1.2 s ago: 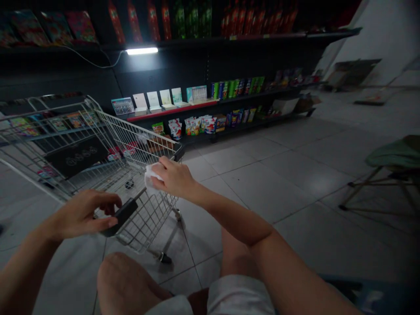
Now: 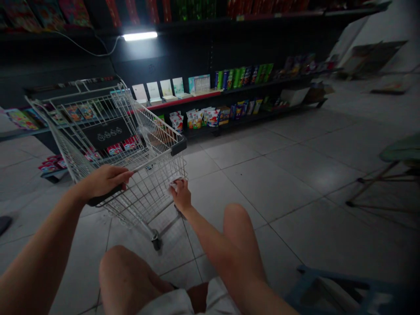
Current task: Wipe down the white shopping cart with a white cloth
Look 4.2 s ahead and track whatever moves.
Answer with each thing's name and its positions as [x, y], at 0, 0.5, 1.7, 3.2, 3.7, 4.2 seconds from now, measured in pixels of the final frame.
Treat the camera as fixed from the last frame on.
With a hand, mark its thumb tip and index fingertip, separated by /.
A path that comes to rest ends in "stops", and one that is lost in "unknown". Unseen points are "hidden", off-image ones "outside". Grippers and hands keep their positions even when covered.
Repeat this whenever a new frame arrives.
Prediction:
white wire shopping cart: [125, 156] [120, 158] [117, 161] [115, 163] [108, 166] [115, 162]
white cloth: [175, 184] [162, 181] [185, 192] hidden hidden [169, 154]
left hand: [134, 173]/[125, 186] [135, 170]/[130, 182] [134, 172]/[130, 184] [109, 161]/[115, 147] [117, 179]/[118, 157] [135, 190]/[128, 190]
right hand: [172, 187]/[174, 181] [160, 191]/[159, 183] [173, 194]/[175, 188] unknown

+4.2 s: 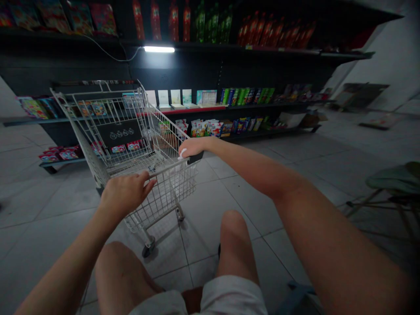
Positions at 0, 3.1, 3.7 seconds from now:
white wire shopping cart: [136, 156] hidden [182, 149]
white cloth: [182, 155] [191, 156] [200, 175]
right hand: [177, 151]/[180, 150] [193, 158]/[192, 164] [198, 183]/[199, 182]

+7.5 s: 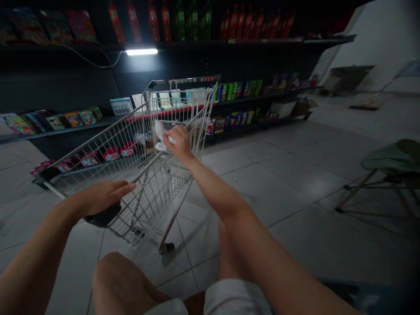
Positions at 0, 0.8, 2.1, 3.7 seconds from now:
white wire shopping cart: [150, 162] [136, 159] [139, 158] [130, 164]
white cloth: [162, 136] [152, 164] [167, 187] [162, 161]
left hand: [137, 184]/[131, 193] [116, 190]/[105, 192] [123, 182]/[114, 184] [125, 179]/[113, 188]
right hand: [162, 135]/[164, 139] [147, 173]/[146, 172] [160, 195]/[160, 188] [162, 170]/[165, 159]

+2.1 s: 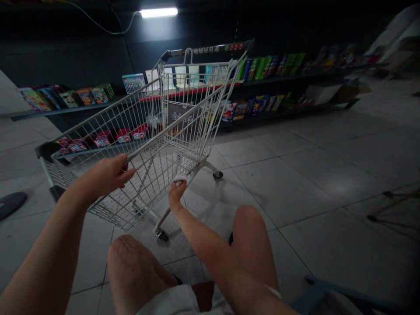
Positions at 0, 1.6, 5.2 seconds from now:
white wire shopping cart: [152, 144] [142, 152] [110, 157]
white cloth: [180, 177] [177, 148] [147, 160]
left hand: [134, 172]/[124, 173] [137, 170]/[123, 178] [57, 202]/[49, 208]
right hand: [172, 184]/[172, 177] [177, 159]/[181, 146] [135, 142]/[146, 139]

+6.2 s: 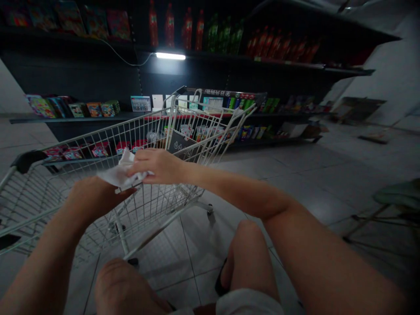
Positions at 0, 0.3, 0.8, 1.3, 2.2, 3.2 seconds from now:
white wire shopping cart: [131, 175] [141, 177] [150, 173] [155, 176] [165, 176] [157, 182]
white cloth: [123, 172] [212, 133] [215, 131] [209, 142] [233, 134] [173, 226]
left hand: [137, 188]/[126, 183] [170, 164]/[159, 167] [177, 157]/[164, 162] [191, 155]/[178, 156] [208, 156]/[192, 159] [210, 154]/[195, 156]
right hand: [140, 174]/[128, 174] [215, 141]/[208, 135] [221, 140]/[212, 135] [219, 150]/[208, 149] [233, 147]/[226, 135] [176, 232]/[175, 232]

